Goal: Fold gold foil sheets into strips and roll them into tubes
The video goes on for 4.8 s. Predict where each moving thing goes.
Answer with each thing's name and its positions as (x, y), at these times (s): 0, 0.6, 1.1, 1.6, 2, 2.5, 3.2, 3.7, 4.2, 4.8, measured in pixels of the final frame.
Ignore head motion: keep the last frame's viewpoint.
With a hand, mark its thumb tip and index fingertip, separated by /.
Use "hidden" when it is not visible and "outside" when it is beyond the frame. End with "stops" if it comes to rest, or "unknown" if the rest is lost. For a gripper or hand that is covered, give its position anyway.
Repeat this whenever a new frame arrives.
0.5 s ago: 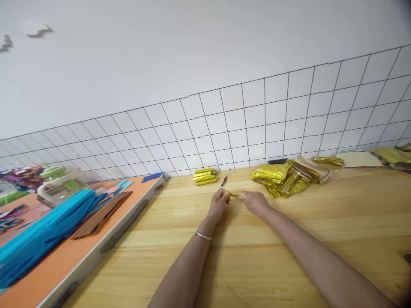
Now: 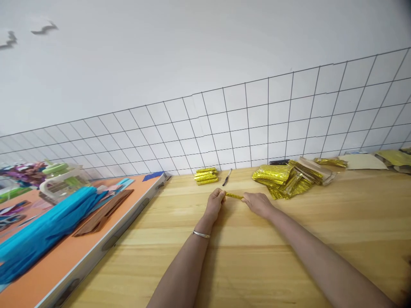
folded gold foil strip: (234, 196) (242, 193) (249, 197) (253, 195) (239, 202) (234, 201) (244, 219) (244, 216) (242, 215) (241, 213)
left hand: (226, 192)/(225, 198) (236, 196)/(234, 196) (249, 204)/(246, 207) (251, 202)/(251, 208) (238, 213)/(235, 207) (228, 204)/(230, 212) (245, 227)/(245, 229) (245, 224)/(244, 224) (236, 214)/(234, 207) (236, 212)/(232, 211)
right hand: (245, 204)/(245, 199) (251, 188)/(248, 186) (253, 187)/(251, 186) (254, 185)/(252, 184) (249, 190)/(247, 195) (242, 194)/(244, 202) (245, 220)/(243, 217) (250, 218)/(247, 208) (252, 216)/(244, 207) (250, 218)/(243, 208)

